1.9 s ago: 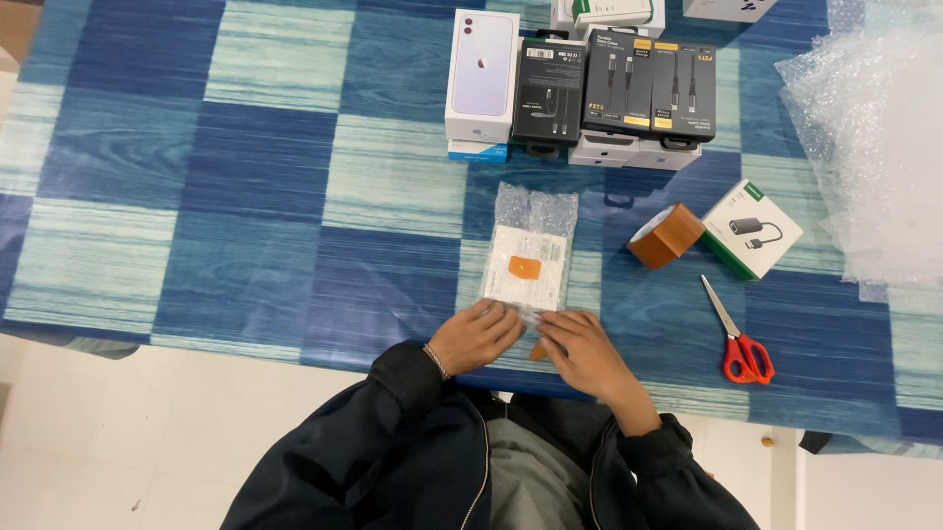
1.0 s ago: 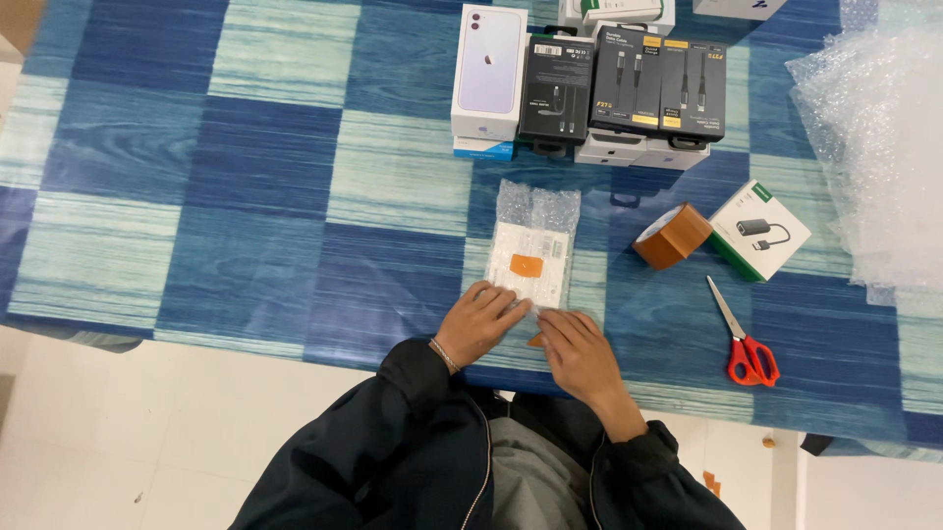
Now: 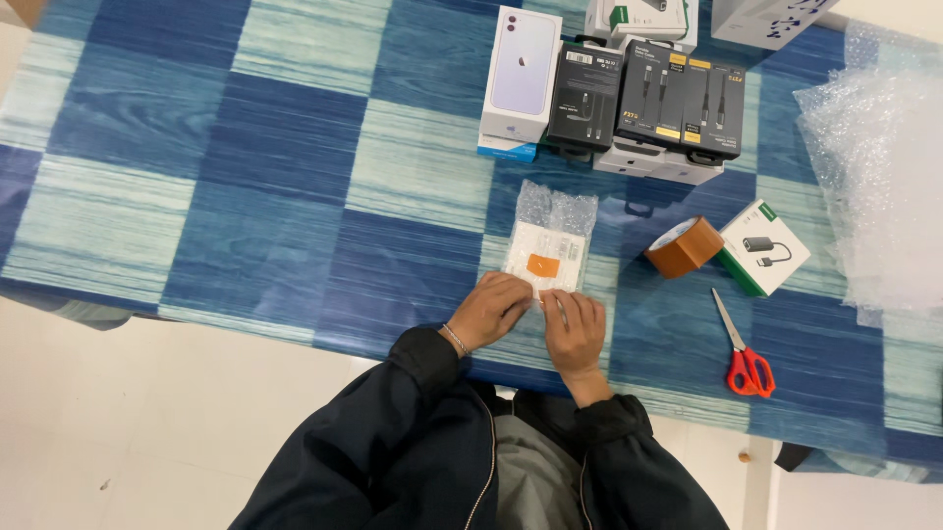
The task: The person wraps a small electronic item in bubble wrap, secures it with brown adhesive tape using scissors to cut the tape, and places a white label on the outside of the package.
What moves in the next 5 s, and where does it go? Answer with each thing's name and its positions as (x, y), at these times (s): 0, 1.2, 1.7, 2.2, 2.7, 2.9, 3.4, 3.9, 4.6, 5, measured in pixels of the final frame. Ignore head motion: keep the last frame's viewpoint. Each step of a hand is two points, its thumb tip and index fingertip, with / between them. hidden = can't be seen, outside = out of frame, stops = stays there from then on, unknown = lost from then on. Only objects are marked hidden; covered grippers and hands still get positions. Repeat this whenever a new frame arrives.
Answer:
bubble-wrapped white box: (547, 253) (547, 252) (549, 252) (549, 252) (547, 250) (547, 250) (546, 254) (536, 300) (540, 315) (538, 319)
piece of brown tape: hidden (541, 306) (543, 306) (543, 302) (543, 301) (542, 301) (534, 297) (528, 343) (540, 359) (536, 362)
left hand: (529, 302)/(535, 300) (522, 301)/(541, 303) (524, 309)/(538, 307) (541, 310)/(540, 303) (534, 303)/(540, 295) (533, 301)/(538, 292) (522, 288)/(511, 258) (527, 258)/(505, 247) (532, 271)/(536, 249) (538, 262)/(541, 249)
right hand: (543, 298)/(545, 294) (555, 310)/(550, 295) (554, 312)/(544, 303) (541, 307)/(543, 292) (544, 309)/(542, 293) (545, 306)/(543, 291) (569, 290)/(580, 267) (577, 263)/(591, 251) (571, 271)/(575, 266) (568, 280)/(567, 262)

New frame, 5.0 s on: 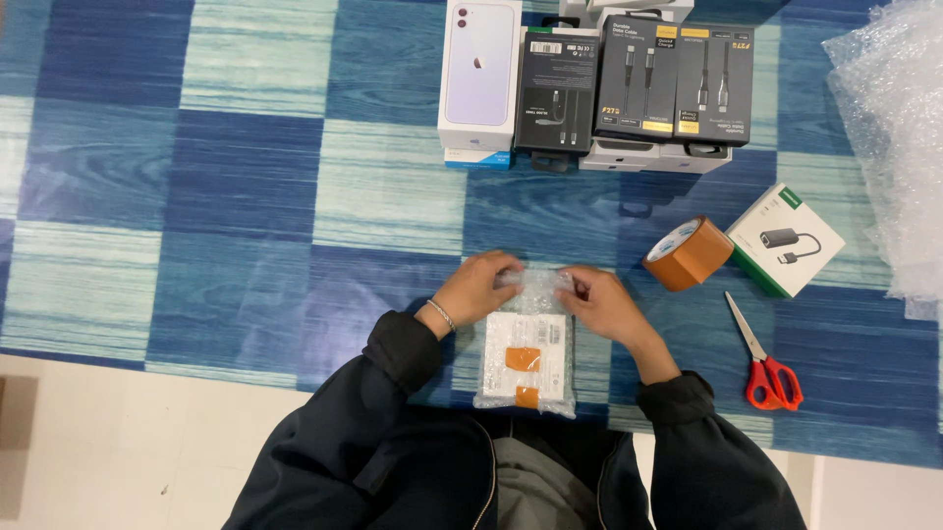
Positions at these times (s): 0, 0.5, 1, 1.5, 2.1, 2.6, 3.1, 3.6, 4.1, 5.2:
bubble-wrapped white box: (526, 347) (527, 343) (529, 334) (529, 333) (527, 315) (544, 303) (544, 300) stops
piece of brown tape: (526, 396) (520, 392) (511, 385) (502, 338) (491, 283) (553, 258) stops
left hand: (518, 289)/(522, 273) (513, 350)/(485, 326) (498, 341)/(493, 322) (528, 362)/(521, 338) (478, 328)/(512, 303) (477, 344)/(505, 331) (499, 360)/(511, 352) (521, 368)/(527, 352) (527, 373)/(536, 353) (526, 353)/(535, 346)
right hand: (557, 299)/(555, 278) (560, 347)/(572, 342) (530, 355)/(572, 340) (534, 339)/(581, 321) (589, 329)/(573, 302) (580, 374)/(567, 360) (565, 378)/(560, 370) (553, 378)/(551, 359) (546, 370)/(541, 366) (549, 361)/(546, 355)

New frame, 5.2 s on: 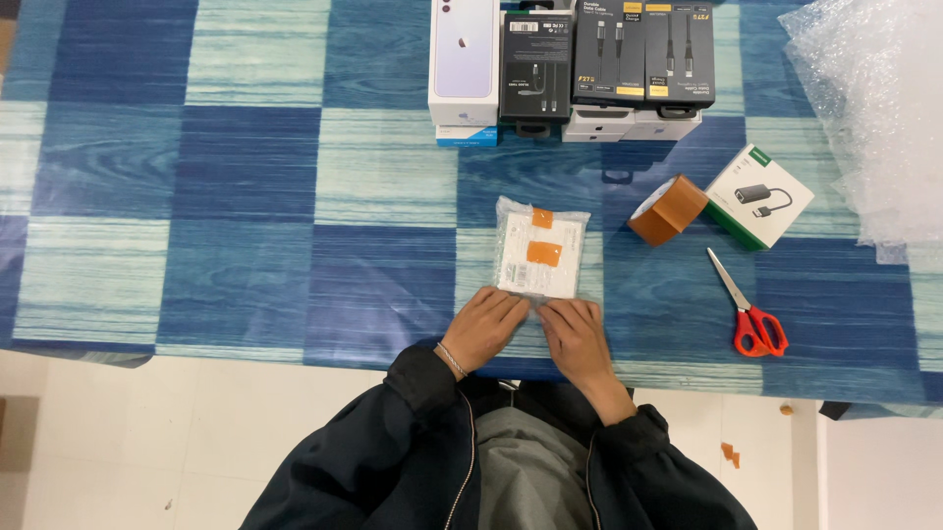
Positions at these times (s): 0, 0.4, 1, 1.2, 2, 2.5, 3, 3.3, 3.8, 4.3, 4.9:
left hand: (521, 310)/(529, 303) (515, 309)/(520, 308) (517, 313)/(523, 309) (508, 317)/(520, 307) (499, 301)/(509, 295) (494, 297)/(498, 291) (496, 297)/(513, 289) (511, 303)/(513, 290) (504, 294)/(513, 289) (507, 289)/(501, 287) (513, 280)/(508, 274)
right hand: (543, 316)/(540, 311) (547, 315)/(543, 313) (558, 316)/(551, 313) (563, 326)/(553, 317) (573, 315)/(565, 310) (563, 318)/(561, 313) (568, 312)/(562, 309) (564, 308)/(563, 310) (562, 310)/(563, 306) (562, 306)/(565, 301) (563, 299)/(563, 285)

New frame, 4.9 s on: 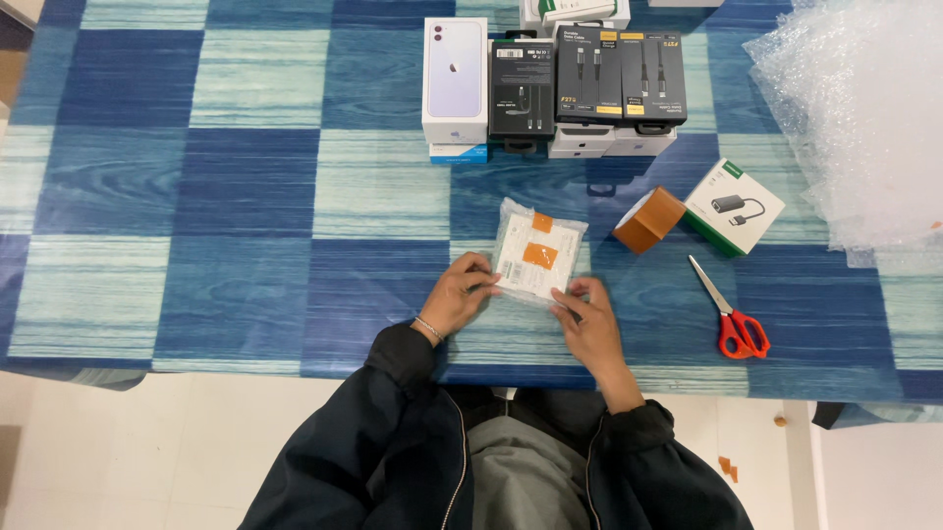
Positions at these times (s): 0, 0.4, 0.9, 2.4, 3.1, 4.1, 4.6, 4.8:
brown tape roll: (648, 219) (648, 219) (648, 219) (648, 219) (640, 230) (633, 270) (623, 274) (623, 275)
left hand: (504, 288)/(499, 282) (528, 305)/(533, 295) (541, 297)/(540, 289) (547, 309)/(552, 227) (660, 237)/(649, 234) (659, 253)/(650, 254) stops
right hand: (553, 306)/(552, 293) (552, 304)/(554, 291) (554, 304)/(556, 293) (562, 308)/(564, 281) (636, 258)/(634, 251) (669, 293)/(668, 281) (728, 348)/(744, 320) (728, 351)/(739, 329)

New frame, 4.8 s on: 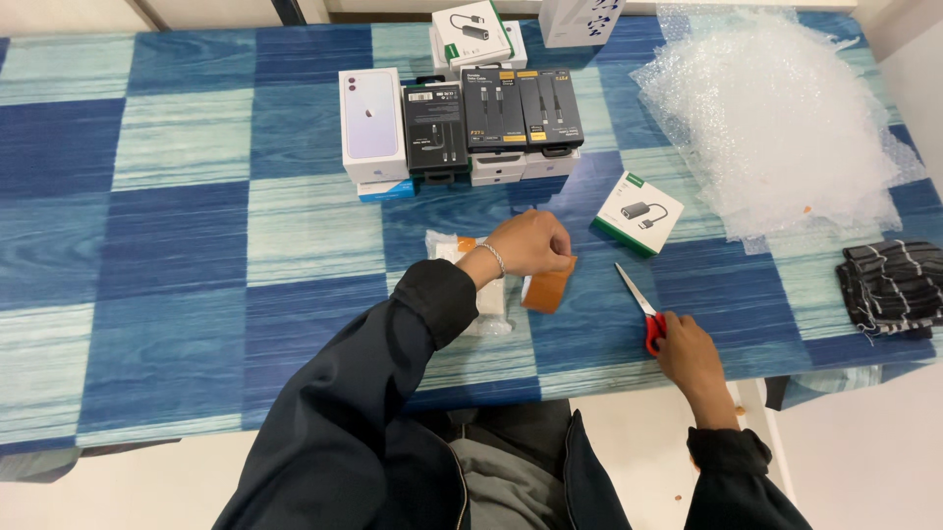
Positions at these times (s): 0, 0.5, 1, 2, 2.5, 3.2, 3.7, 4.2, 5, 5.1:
red-handled scissors: (651, 314) (665, 296) (622, 281) (621, 269) (641, 289) (630, 294) stops
piece of brown tape: hidden hidden hidden (571, 242) (500, 235) (482, 365) (490, 352) (476, 325) (483, 307) (482, 302)
left hand: (565, 261)/(567, 265) (568, 265)/(571, 267) (566, 261)/(566, 262) (571, 242)/(570, 245) (497, 231)/(500, 226) (477, 365)/(462, 363) (465, 368)/(462, 354) (458, 327)/(454, 325) (461, 330)/(464, 325) (466, 332)/(468, 328)
right hand: (660, 345)/(667, 323) (676, 341)/(676, 296) (650, 316)/(631, 273) (647, 293)/(624, 266) (655, 313)/(647, 287) (507, 344)/(492, 370) (498, 356)/(504, 377) (480, 335)/(480, 318) (481, 325)/(493, 315) (481, 322)/(494, 313)

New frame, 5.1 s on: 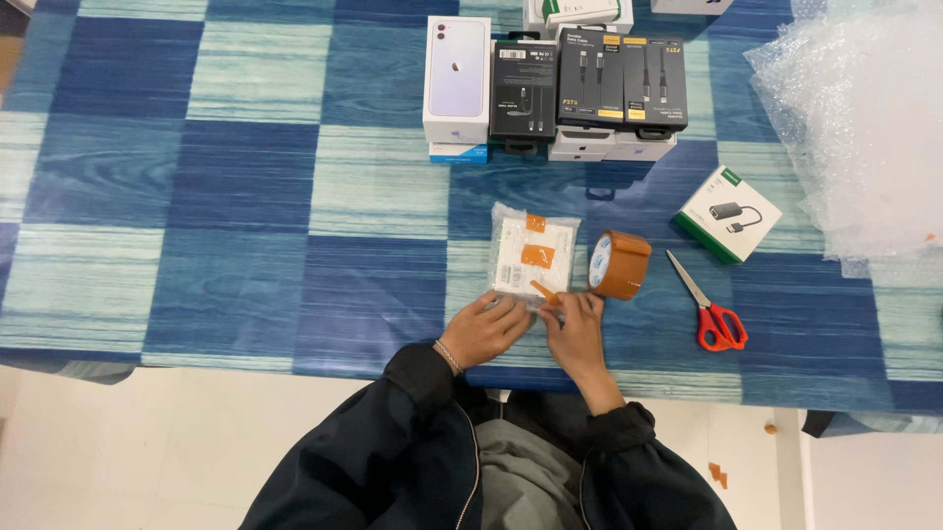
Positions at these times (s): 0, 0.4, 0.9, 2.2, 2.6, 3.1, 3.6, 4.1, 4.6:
piece of brown tape: (542, 289) (549, 275) (526, 303) (537, 283) stops
left hand: (525, 318)/(527, 314) (525, 311)/(529, 302) (524, 300)/(521, 301) (522, 295)/(524, 291) (521, 297)/(523, 291) (521, 296)/(532, 278) (515, 297)/(528, 282) (526, 297)/(533, 279) (526, 294)/(533, 273)
right hand: (538, 309)/(554, 301) (542, 309)/(555, 293) (539, 304)/(541, 307) (541, 287)/(529, 303) (529, 281)/(521, 303) (526, 279)/(519, 302) (524, 301)/(519, 311) (534, 299)/(533, 278) (533, 297)/(535, 276)

